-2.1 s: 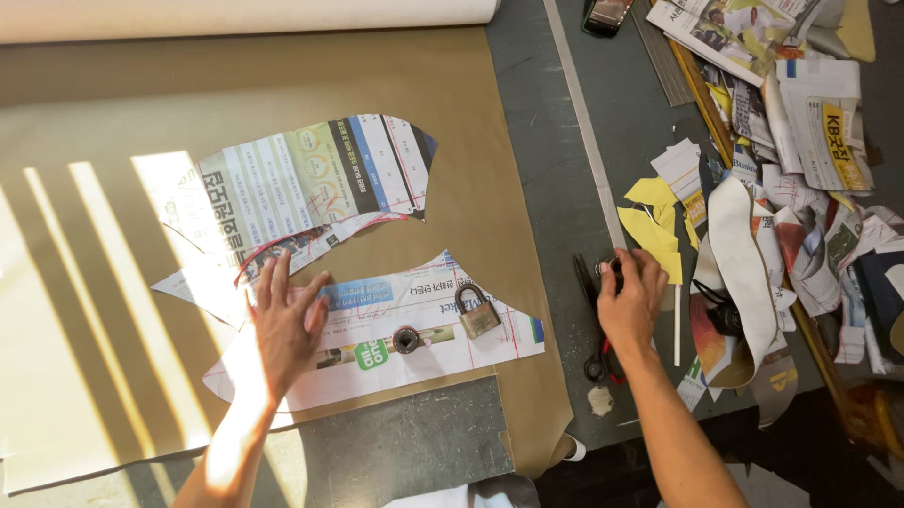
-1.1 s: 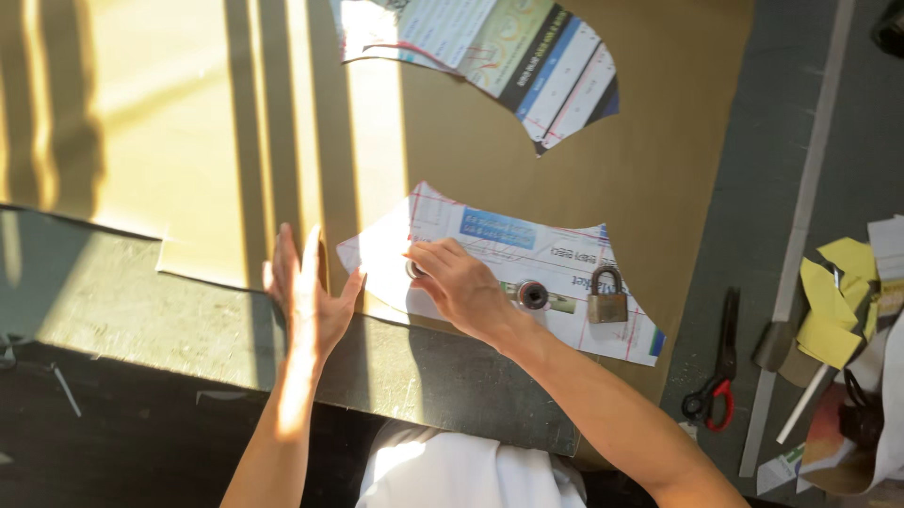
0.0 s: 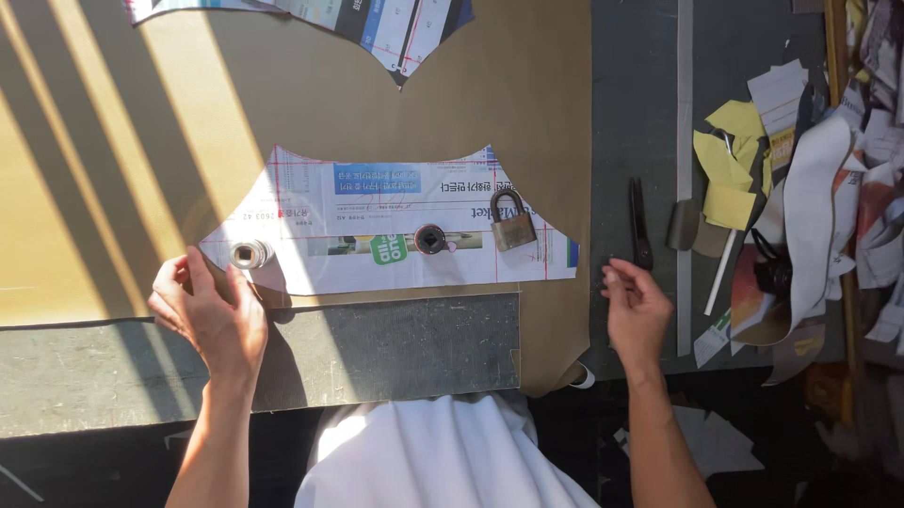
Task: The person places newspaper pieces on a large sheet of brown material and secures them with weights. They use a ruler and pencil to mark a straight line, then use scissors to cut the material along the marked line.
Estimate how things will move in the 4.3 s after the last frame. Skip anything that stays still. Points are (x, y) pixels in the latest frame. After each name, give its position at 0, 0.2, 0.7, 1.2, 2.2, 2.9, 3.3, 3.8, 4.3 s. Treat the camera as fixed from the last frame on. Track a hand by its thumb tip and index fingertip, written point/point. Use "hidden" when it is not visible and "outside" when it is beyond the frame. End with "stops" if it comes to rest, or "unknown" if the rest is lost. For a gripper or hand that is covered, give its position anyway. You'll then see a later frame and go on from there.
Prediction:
long newspaper pattern with green logo: (393, 229) (397, 229) (395, 233) (398, 233) (399, 237) (397, 236) (406, 236) (425, 220) (425, 220)
scissors with red and black handles: (641, 247) (641, 247) (641, 247) (641, 247) (641, 247) (641, 247) (641, 247) (641, 247) (667, 260)
left hand: (234, 273)/(198, 255) (246, 268)/(208, 245) (254, 276)/(228, 271) (259, 272)/(251, 280) (257, 278)/(252, 292) (257, 280)/(251, 292) (260, 272)/(251, 283) (403, 307)/(397, 289) (506, 233)/(482, 188)
right hand: (609, 273)/(610, 259) (583, 266)/(590, 245) (570, 262)/(583, 237) (542, 269)/(565, 260) (549, 270)/(552, 265) (549, 267)/(553, 260) (563, 270)/(568, 275) (631, 298)/(640, 297) (629, 309)/(645, 274)

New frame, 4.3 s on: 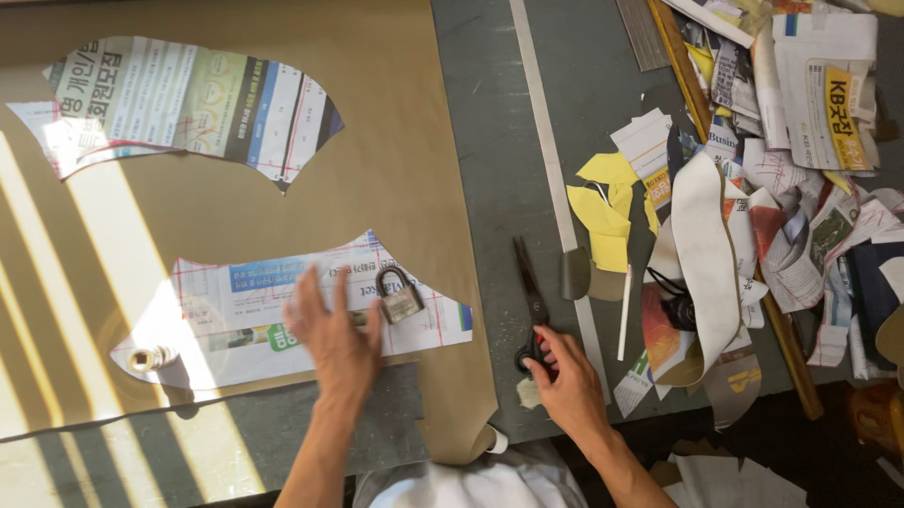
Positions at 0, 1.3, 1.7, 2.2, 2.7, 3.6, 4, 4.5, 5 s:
scissors with red and black handles: (538, 313) (542, 318) (541, 310) (466, 395) (512, 274) (539, 269) (539, 269) (539, 269) (556, 235)
white pencil: (624, 315) (624, 315) (624, 315) (624, 315) (624, 315) (603, 301) (595, 314) (585, 314) (621, 348)
long metal ruler: (548, 148) (548, 148) (548, 148) (548, 148) (548, 148) (548, 148) (548, 148) (571, 125) (566, 146)
left hand: (378, 306)/(342, 270) (413, 324)/(411, 303) (404, 319)/(431, 302) (428, 302)/(458, 298) (428, 328)/(452, 305) (512, 321)/(508, 274) (529, 317)/(521, 274) (533, 314)/(520, 271) (569, 296)/(560, 249)
right hand: (527, 364)/(537, 326) (532, 366)/(534, 311) (535, 358)/(542, 305) (453, 444)/(490, 400) (516, 316)/(524, 290) (591, 327)/(598, 317) (576, 330)/(590, 319) (567, 333)/(576, 317) (597, 343)/(589, 334)

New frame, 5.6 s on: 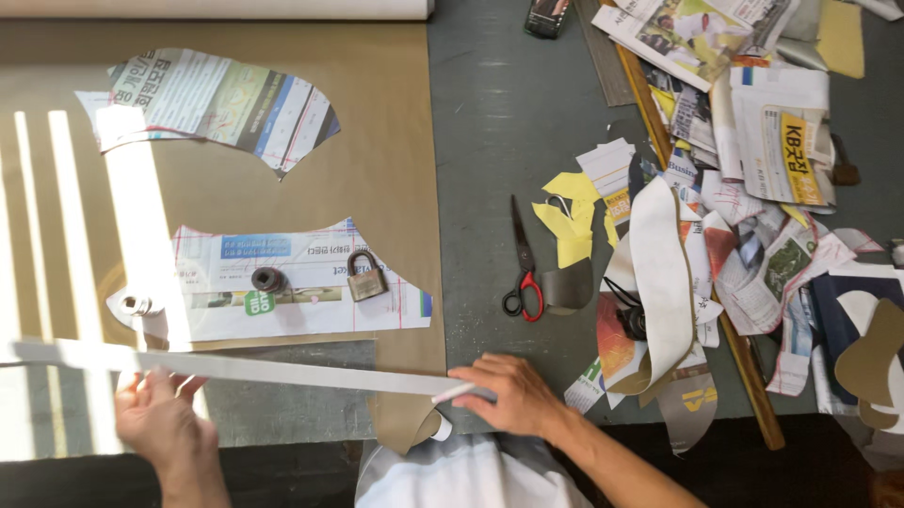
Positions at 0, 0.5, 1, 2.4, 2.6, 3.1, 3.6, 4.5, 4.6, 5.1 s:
white pencil: (463, 389) (459, 343) (454, 337) (449, 329) (452, 329) (455, 331) (461, 329) stops
long metal ruler: (233, 368) (169, 364) (128, 353) (127, 345) (135, 340) (145, 348) (167, 348) (176, 345) stops
left hand: (162, 366)/(146, 362) (148, 375)/(145, 376) (140, 357)/(140, 334) (123, 361)/(97, 331) (117, 360)/(102, 332) (137, 366)/(105, 343) (143, 367)/(114, 344) (362, 370)/(352, 340) (394, 364)/(387, 334) (414, 357)/(405, 329)
right hand: (460, 401)/(457, 372) (459, 352)/(452, 329) (453, 344)/(445, 323) (455, 336)/(445, 316) (457, 336)/(448, 316) stops

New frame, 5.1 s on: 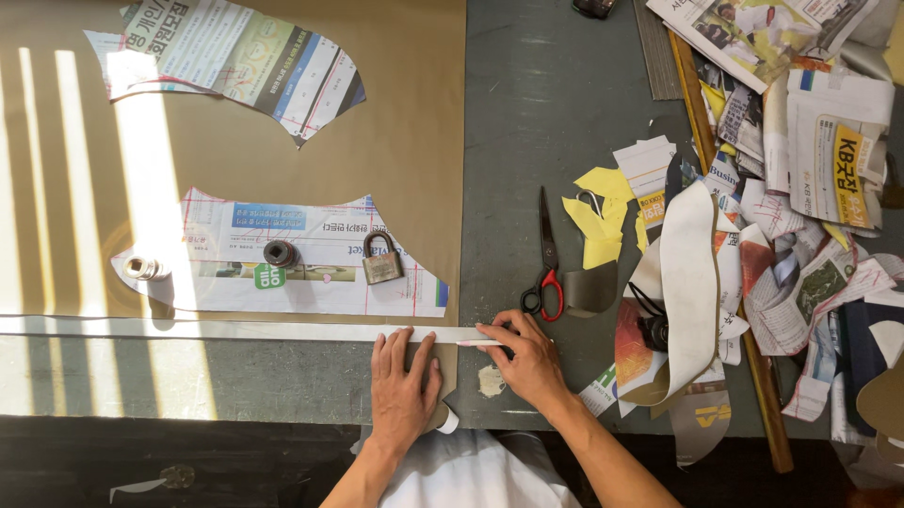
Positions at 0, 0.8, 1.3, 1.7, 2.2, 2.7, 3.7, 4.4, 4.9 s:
white pencil: (490, 343) (490, 341) (493, 340) (492, 339) (494, 342) (493, 312) (503, 285) (477, 295) (473, 297)
right hand: (482, 349)/(479, 327) (483, 348)/(480, 327) (484, 345)/(482, 326) (483, 345)/(481, 324) (482, 348)/(481, 326) (498, 324)/(489, 300) (492, 295)/(480, 289) (467, 295)/(456, 296) (469, 296)/(459, 298)

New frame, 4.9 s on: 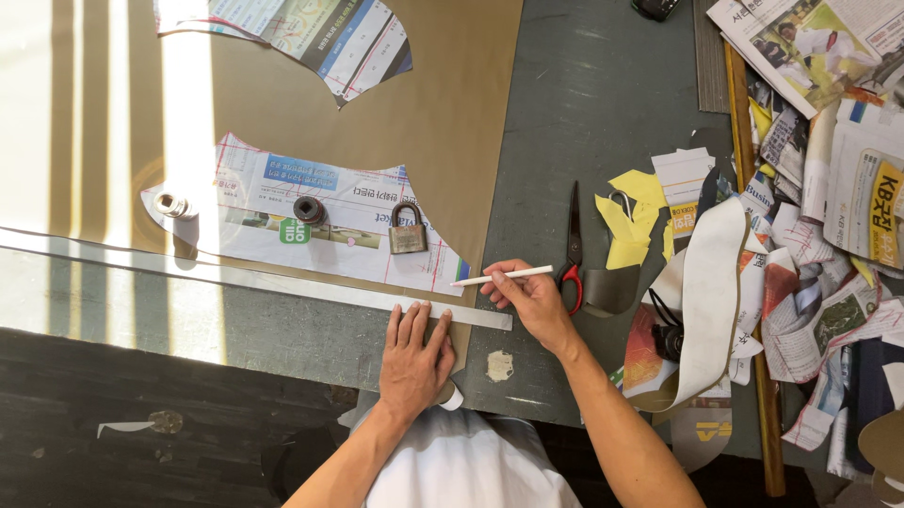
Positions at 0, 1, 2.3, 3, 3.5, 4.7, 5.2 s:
white pencil: (501, 277) (488, 289) (524, 323) (514, 301) (463, 292) (412, 284) (533, 303)
right hand: (497, 275)/(486, 275) (479, 291)/(471, 288) (489, 337)/(490, 322) (518, 300)/(498, 283) (460, 293)/(449, 292) (400, 289)/(411, 296) (508, 320)/(507, 304)

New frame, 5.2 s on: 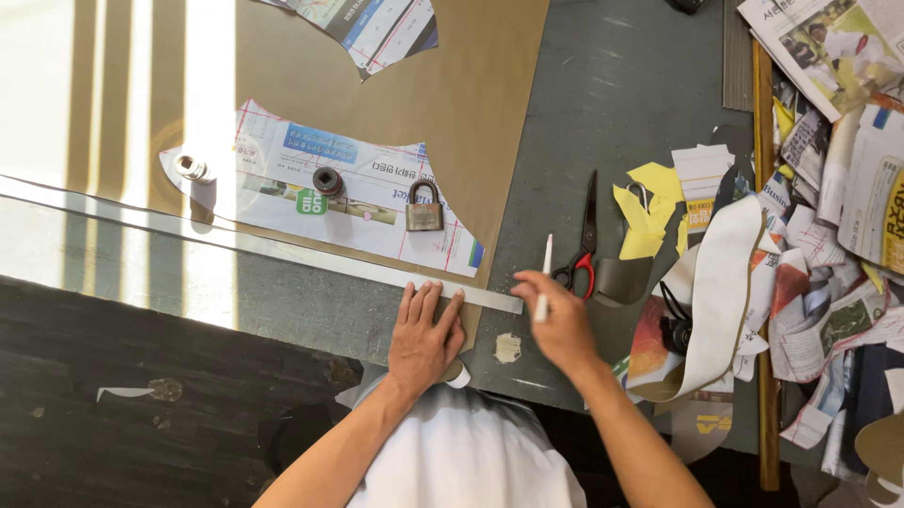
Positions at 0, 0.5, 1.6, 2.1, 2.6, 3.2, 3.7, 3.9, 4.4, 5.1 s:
scissors with red and black handles: (586, 250) (586, 250) (586, 250) (586, 250) (586, 250) (604, 270) (600, 269) (593, 255) (541, 318) (538, 318)
white pencil: (545, 278) (506, 279) (543, 393) (558, 296) (575, 247) stops
long metal ruler: (232, 238) (210, 241) (553, 136) (556, 157) (564, 163) stops
left hand: (456, 323)/(458, 290) (343, 297)/(316, 277) (449, 352)/(471, 341) (389, 354)/(410, 343) (393, 357)/(410, 344) (469, 357)/(465, 350) (483, 357)/(468, 350) (483, 354)/(468, 346) (487, 350)/(472, 341) (491, 350)/(474, 339)
right hand: (517, 293)/(517, 277) (494, 314)/(491, 301) (495, 380)/(524, 363) (517, 304)/(538, 280) (547, 266)/(567, 238) (557, 313)/(582, 281) (584, 315)/(601, 266) (595, 329)/(587, 283) (612, 375)/(599, 355) (598, 375)/(587, 353)

